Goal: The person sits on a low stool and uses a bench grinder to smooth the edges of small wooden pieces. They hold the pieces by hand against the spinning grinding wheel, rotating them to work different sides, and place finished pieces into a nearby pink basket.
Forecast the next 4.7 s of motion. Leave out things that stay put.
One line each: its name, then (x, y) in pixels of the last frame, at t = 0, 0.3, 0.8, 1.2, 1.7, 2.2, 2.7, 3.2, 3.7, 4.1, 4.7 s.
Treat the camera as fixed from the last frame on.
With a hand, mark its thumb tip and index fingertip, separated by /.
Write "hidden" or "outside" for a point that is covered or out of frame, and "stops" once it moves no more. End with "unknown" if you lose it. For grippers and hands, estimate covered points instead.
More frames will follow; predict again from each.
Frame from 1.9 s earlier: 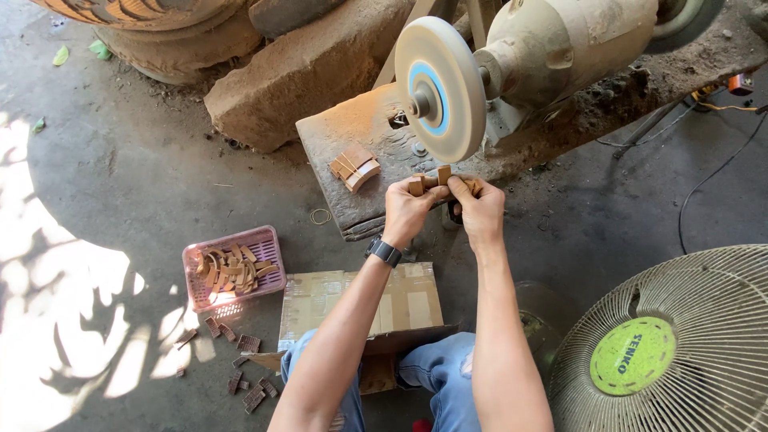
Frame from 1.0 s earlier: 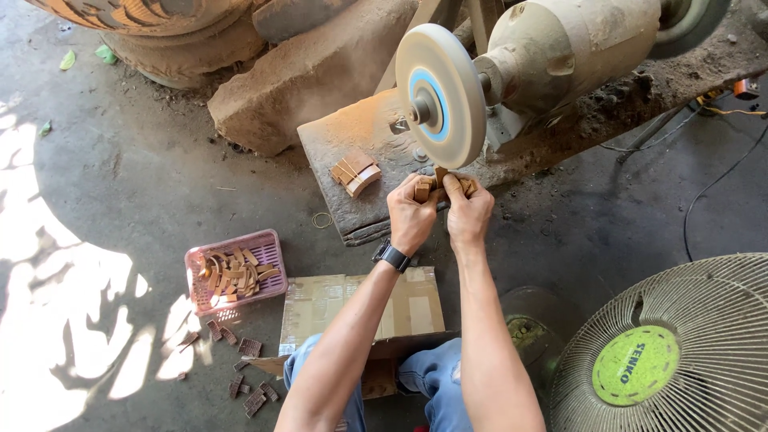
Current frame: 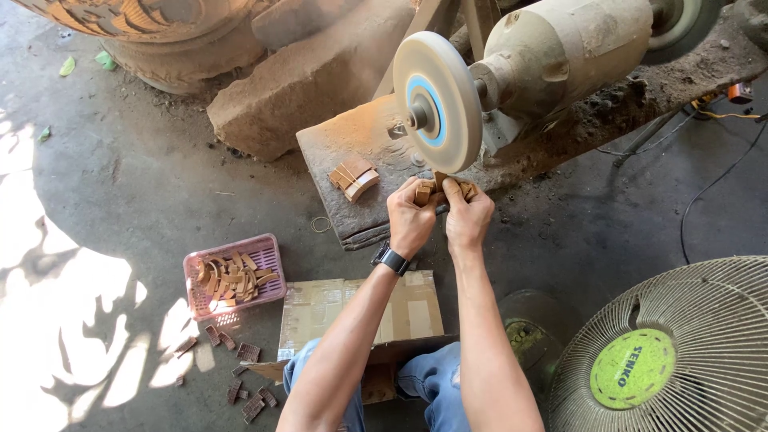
small stack of curved wooden pieces: (422, 194) (424, 194) (425, 195) (426, 194) (428, 192) (423, 192) (409, 205) (405, 207) (411, 192) (421, 194) (424, 194)
small stack of curved wooden pieces: (467, 190) (468, 191) (469, 190) (470, 190) (472, 189) (468, 187) (448, 198) (462, 204) (478, 197) stops
small curved wooden piece: (439, 181) (440, 181) (441, 181) (443, 182) (444, 182) (440, 180) (420, 190) (432, 198) (439, 183) (451, 186) (452, 190)
left hand: (437, 195)/(436, 188) (438, 195)/(436, 188) (440, 195)/(437, 190) (442, 194)/(439, 190) (443, 194)/(443, 187) (440, 192)/(439, 185) (414, 208)/(411, 204) (428, 210)/(418, 213) (434, 187)/(433, 197) (447, 190)/(444, 196) (451, 192)/(443, 189)
right hand: (449, 179)/(446, 177) (449, 178)/(447, 178) (451, 178)/(448, 179) (453, 178)/(449, 179) (454, 176)/(450, 178) (450, 175)/(447, 176) (430, 186)/(427, 201) (438, 192)/(441, 195) (454, 183)/(454, 181) (466, 182)/(467, 180) (459, 193)/(455, 176)

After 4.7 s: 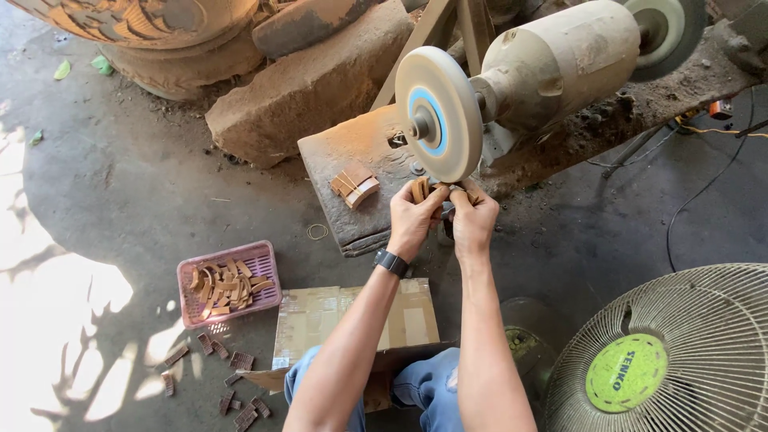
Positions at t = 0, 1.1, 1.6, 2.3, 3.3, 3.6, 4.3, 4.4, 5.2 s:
small stack of curved wooden pieces: (419, 190) (408, 197) (403, 200) (428, 186) (416, 185) (421, 183) (418, 183) (416, 187) (419, 204)
small stack of curved wooden pieces: (473, 192) (458, 196) (459, 197) (493, 199) (472, 191) (476, 189) (472, 191) (467, 192) (459, 209)
small curved wooden piece: (446, 186) (434, 187) (437, 189) (459, 184) (442, 179) (445, 180) (441, 179) (439, 180) (426, 202)
left hand: (445, 188)/(438, 185) (431, 196)/(424, 197) (427, 204)/(416, 202) (449, 186)/(448, 191) (441, 184)/(433, 186) (444, 182)/(438, 185) (440, 182)/(437, 186) (436, 187)/(432, 190) (443, 213)/(433, 209)
right hand: (453, 189)/(450, 173) (440, 195)/(434, 182) (438, 194)/(437, 192) (469, 184)/(470, 180) (452, 184)/(447, 174) (454, 181)/(450, 170) (450, 184)/(445, 174) (448, 187)/(443, 176) (452, 190)/(454, 189)

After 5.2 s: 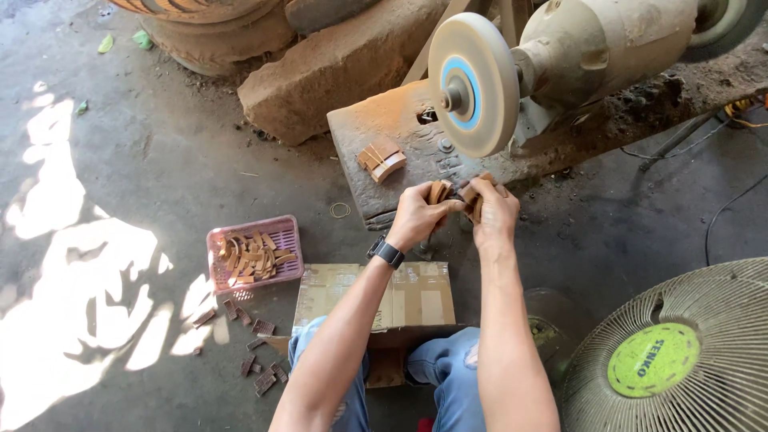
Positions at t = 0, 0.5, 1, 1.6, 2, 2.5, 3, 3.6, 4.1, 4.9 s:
small stack of curved wooden pieces: (437, 192) (448, 202) (450, 198) (450, 192) (452, 187) stops
small stack of curved wooden pieces: (478, 198) (484, 200) (506, 202) (492, 192) (490, 186) (486, 184) (485, 183) (488, 183) stops
small curved wooden piece: hidden hidden (476, 196) (465, 177) (464, 172) stops
left hand: (461, 201)/(451, 197) (464, 213)/(463, 209) (456, 201)/(454, 193) (462, 195)/(460, 185) (456, 190)/(456, 184) (450, 190)/(455, 179) (450, 189)/(455, 179) (454, 186)/(456, 182) stops
right hand: (471, 179)/(474, 178) (465, 197)/(464, 196) (486, 191)/(496, 196) (471, 181)/(471, 179) (470, 175)/(469, 170) (466, 173)/(464, 168) (467, 173)/(465, 166) (469, 173)/(467, 167) (471, 172)/(470, 169) (474, 171)/(473, 167)

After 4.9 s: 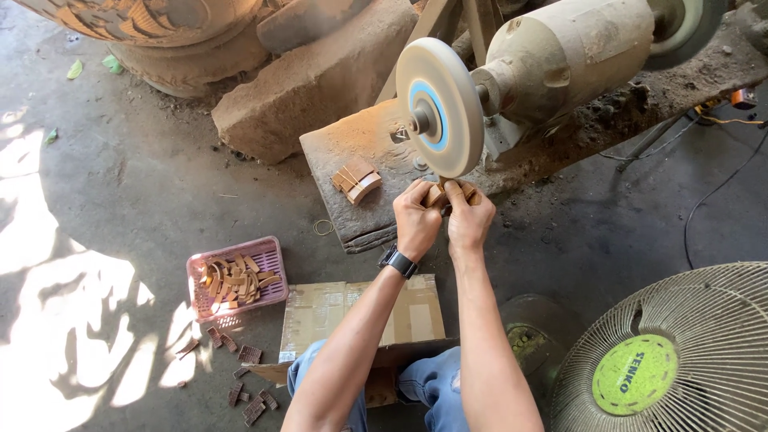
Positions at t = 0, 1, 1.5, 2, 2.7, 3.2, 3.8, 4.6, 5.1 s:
small stack of curved wooden pieces: (434, 196) (443, 201) (427, 201) (407, 193) (403, 196) (421, 187) (411, 191) (413, 202) (410, 192)
small stack of curved wooden pieces: (469, 192) (480, 198) (476, 197) (464, 193) (450, 192) (469, 186) (457, 191) (458, 199) (473, 200)
small curved wooden piece: (443, 181) (457, 194) (446, 191) (430, 182) (422, 181) (442, 179) (431, 182) (435, 186) (436, 191)
left hand: (436, 199)/(436, 193) (442, 206)/(437, 204) (438, 206)/(433, 199) (423, 187)/(426, 191) (411, 189)/(403, 179) (438, 181)/(429, 189) (428, 185)/(421, 193) (427, 201)/(421, 205) (428, 195)/(428, 189)
right hand: (451, 182)/(450, 177) (454, 189)/(455, 189) (452, 190)/(462, 182) (443, 182)/(444, 183) (430, 184)/(432, 185) (450, 183)/(447, 181) (439, 191)/(441, 190) (437, 195)/(436, 189) (449, 196)/(448, 198)

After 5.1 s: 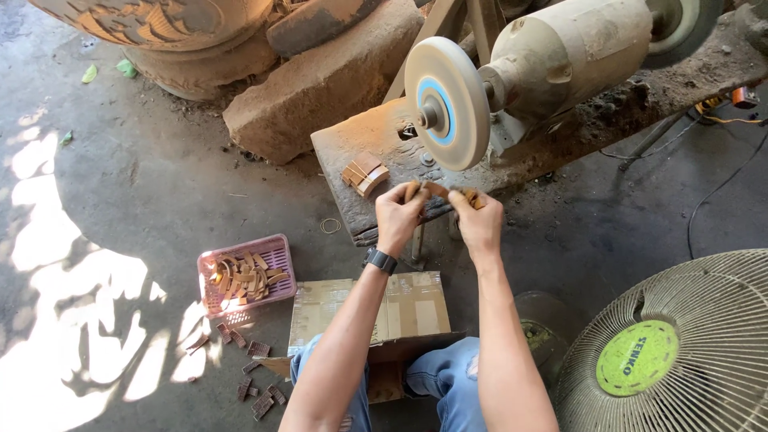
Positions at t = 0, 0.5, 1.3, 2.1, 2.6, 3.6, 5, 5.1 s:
small stack of curved wooden pieces: (412, 191) (423, 183) (421, 182) (413, 191) (416, 190) (263, 309) hidden hidden
small stack of curved wooden pieces: (473, 198) (486, 187) (470, 185) (461, 189) (468, 192) (379, 258) (406, 254) (426, 244)
small curved wooden piece: (437, 190) (455, 180) (448, 180) (438, 180) (443, 181) hidden hidden hidden
left hand: (429, 193)/(429, 188) (444, 178)/(447, 181) (443, 178)/(439, 187) (436, 190)/(429, 195) (439, 189)/(434, 193) (244, 290)/(274, 283) (408, 235)/(413, 233) (420, 235)/(419, 231)
right hand: (449, 194)/(449, 196) (469, 176)/(468, 182) (452, 181)/(450, 175) (445, 188)/(445, 181) (450, 188)/(449, 180) (379, 245)/(379, 245) (421, 229)/(407, 225) (447, 219)/(443, 215)

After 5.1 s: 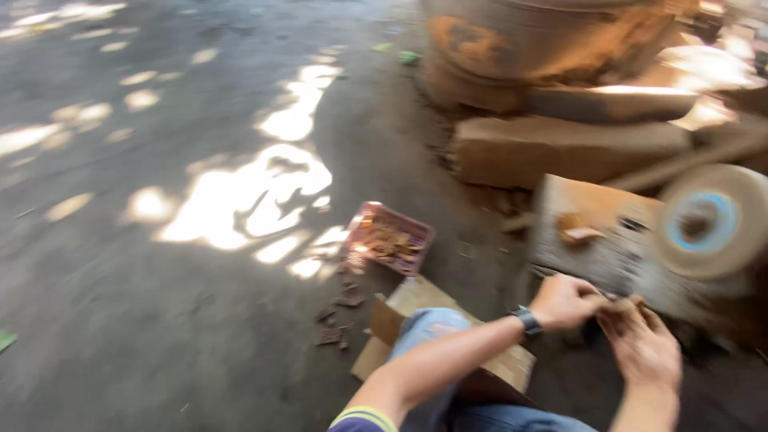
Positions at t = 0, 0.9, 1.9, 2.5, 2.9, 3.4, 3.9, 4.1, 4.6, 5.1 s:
small stack of curved wooden pieces: (620, 307) (579, 245) stops
left hand: (610, 299)/(602, 298) (627, 308)/(626, 301) (627, 299)/(630, 297) stops
right hand: (631, 309)/(625, 304) (636, 305)/(632, 301) (639, 294)/(636, 291) stops

